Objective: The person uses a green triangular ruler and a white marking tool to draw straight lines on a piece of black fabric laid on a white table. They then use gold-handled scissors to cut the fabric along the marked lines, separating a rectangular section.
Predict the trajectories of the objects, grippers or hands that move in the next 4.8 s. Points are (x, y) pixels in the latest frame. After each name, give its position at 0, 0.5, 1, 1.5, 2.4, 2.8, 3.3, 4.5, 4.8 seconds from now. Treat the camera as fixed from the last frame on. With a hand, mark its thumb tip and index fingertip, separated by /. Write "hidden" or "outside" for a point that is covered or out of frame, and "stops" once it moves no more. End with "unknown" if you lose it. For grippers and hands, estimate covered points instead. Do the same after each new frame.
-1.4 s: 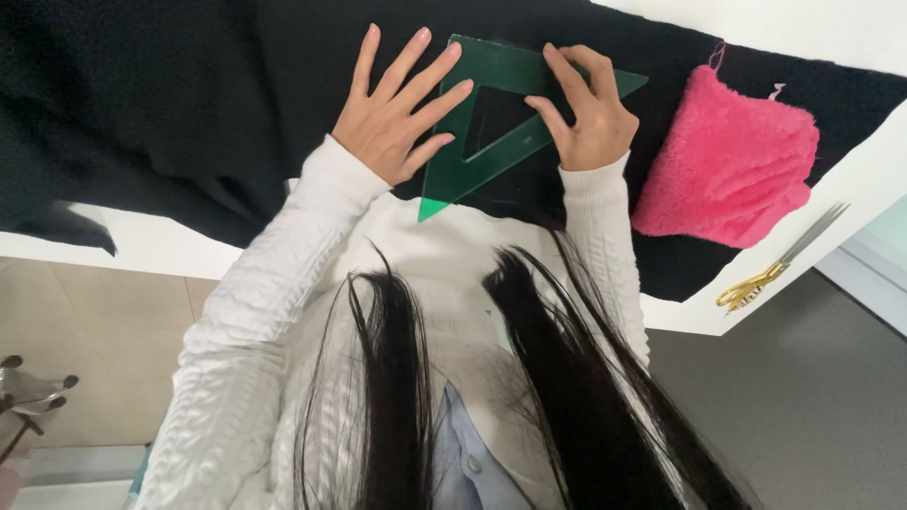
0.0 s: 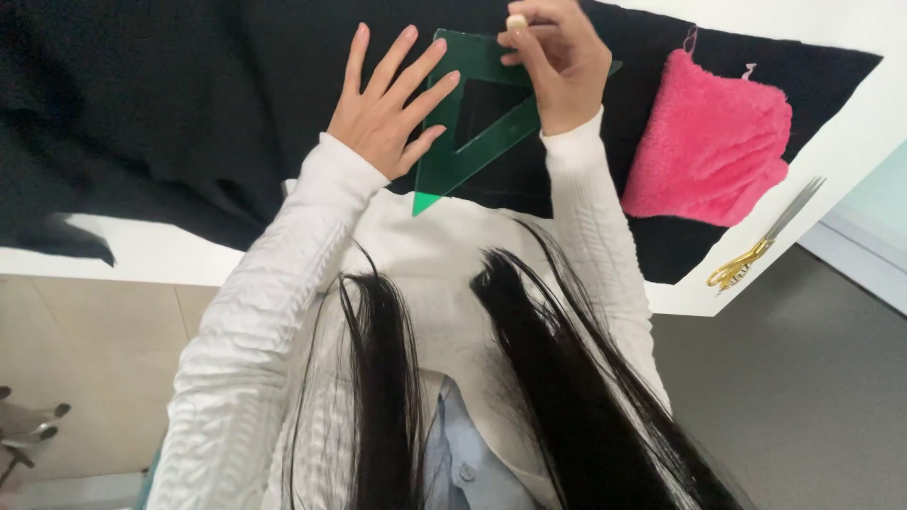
green triangular ruler: (489, 106) (485, 114) (495, 113) (502, 110) (504, 150) (481, 205) (495, 187) stops
white tailor's chalk: (516, 23) (459, 27) (519, 47) (656, 101) (612, 141) (557, 191) (567, 179) (540, 146) (535, 142)
right hand: (517, 30)/(520, 9) (461, 31)/(457, 15) (532, 43)/(533, 39) (653, 96)/(661, 94) (604, 147)/(612, 129) (554, 195)/(554, 186) (561, 184)/(569, 176) (541, 154)/(552, 143) (535, 148)/(544, 139)

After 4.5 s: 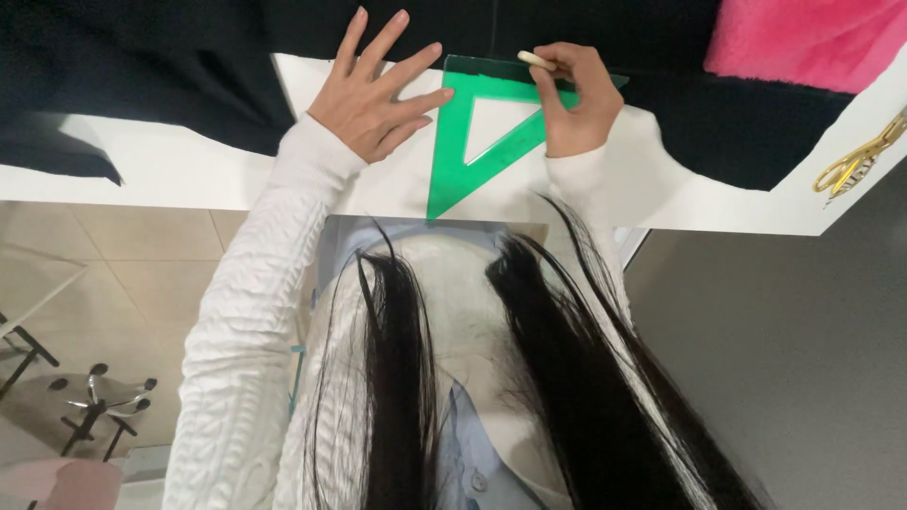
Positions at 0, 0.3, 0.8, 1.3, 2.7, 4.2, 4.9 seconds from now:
green triangular ruler: (500, 120) (497, 118) (493, 123) (495, 118) (496, 110) (519, 24) (502, 36)
white tailor's chalk: (534, 60) (530, 57) (467, 54) (488, 55) (631, 52) hidden hidden
left hand: (423, 121)/(439, 98) (422, 119)/(437, 97) (421, 115)/(437, 98) (417, 107)/(437, 93) (421, 101)/(436, 71) (452, 79)/(450, 13) (456, 82)/(453, 17)
right hand: (538, 70)/(548, 52) (532, 65)/(540, 50) (475, 58)/(471, 43) (501, 58)/(491, 46) (635, 48)/(634, 40) unknown

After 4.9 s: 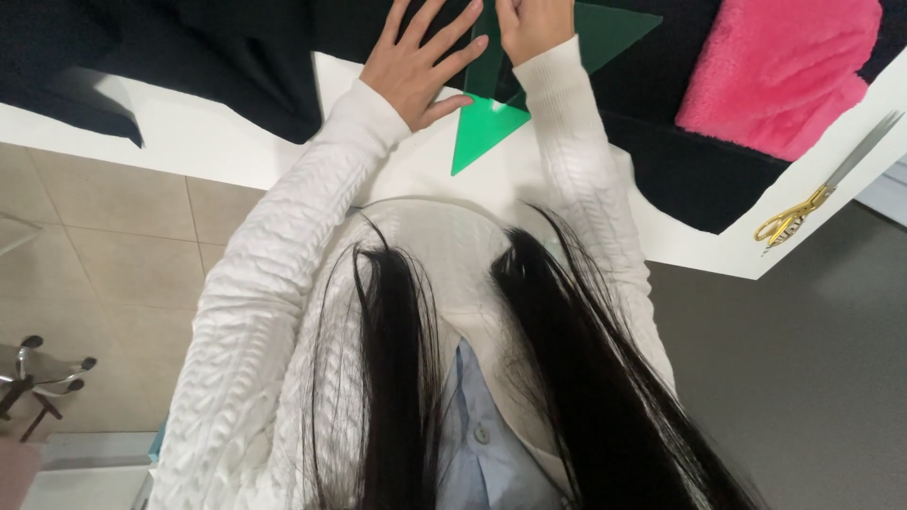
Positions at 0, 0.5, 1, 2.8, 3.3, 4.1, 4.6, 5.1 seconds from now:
green triangular ruler: (513, 68) (531, 61) (528, 16) (534, 29) (550, 39) (528, 127) (535, 126) (539, 127)
white tailor's chalk: hidden (592, 26) (558, 8) hidden hidden (601, 112) (611, 113) (619, 110)
left hand: (464, 100)/(473, 42) (469, 104)/(478, 37) (474, 110)/(474, 23) (474, 72)/(494, 10) (479, 71)/(494, 18) (454, 99)/(480, 70) (469, 126)/(484, 103) (470, 131)/(486, 107)
right hand: outside/(512, 10) (600, 24)/(613, 18) (556, 12)/(568, 3) unknown

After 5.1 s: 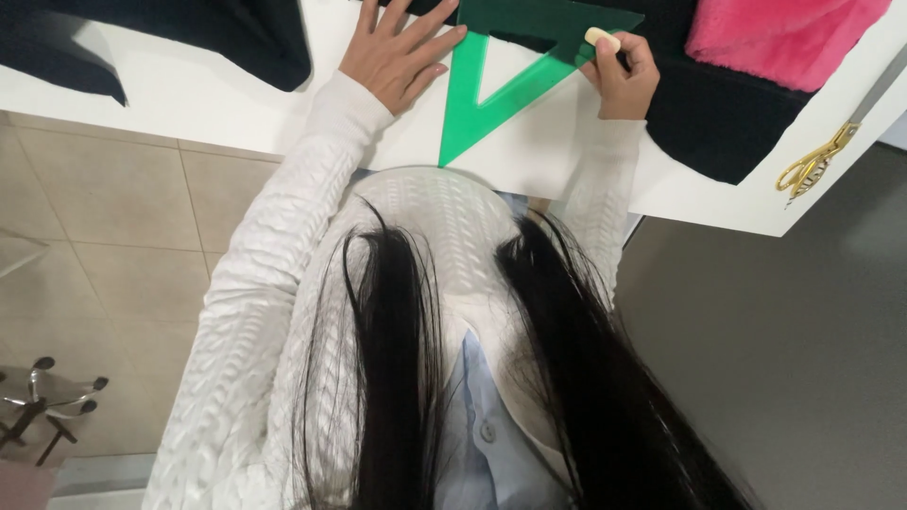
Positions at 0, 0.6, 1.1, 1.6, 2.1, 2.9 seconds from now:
white tailor's chalk: (601, 38) (643, 29) (652, 19) (661, 8) outside outside
left hand: (436, 65)/(450, 33) (441, 65)/(455, 36) (443, 66)/(460, 37) (443, 67)/(459, 40) (455, 104)/(473, 49) (457, 111)/(487, 44)
right hand: (607, 41)/(606, 36) (646, 31)/(652, 27) outside/(516, 10) outside/(502, 6) outside outside

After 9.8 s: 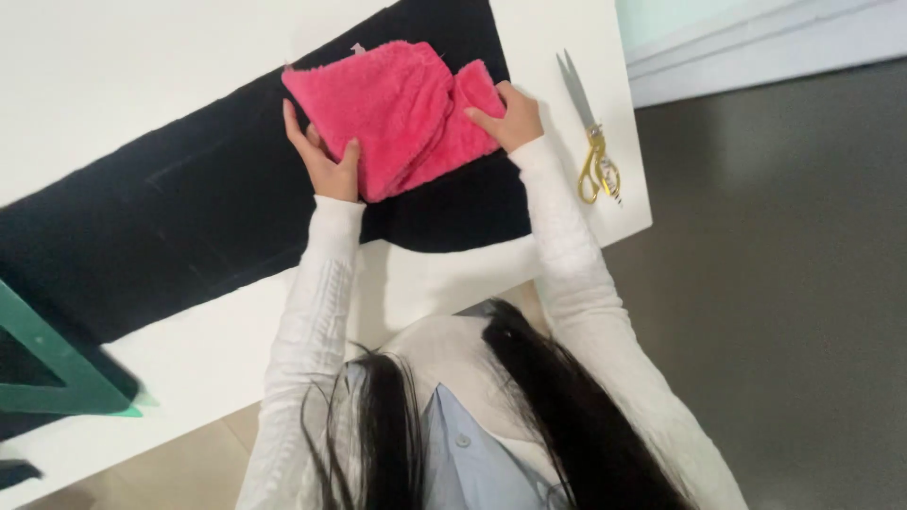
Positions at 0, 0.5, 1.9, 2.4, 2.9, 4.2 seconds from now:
black fabric: (191, 213) (191, 213) (225, 262) (251, 263) (253, 253) (285, 325)
gold-handled scissors: (595, 139) (595, 139) (595, 139) (595, 139) hidden (447, 372)
left hand: (357, 142)/(289, 106) (284, 43)/(243, 21) unknown
right hand: (468, 113)/(492, 103) outside (397, 215)/(405, 187) (439, 210)/(429, 187) (492, 164)/(486, 153) (510, 301)/(510, 282)

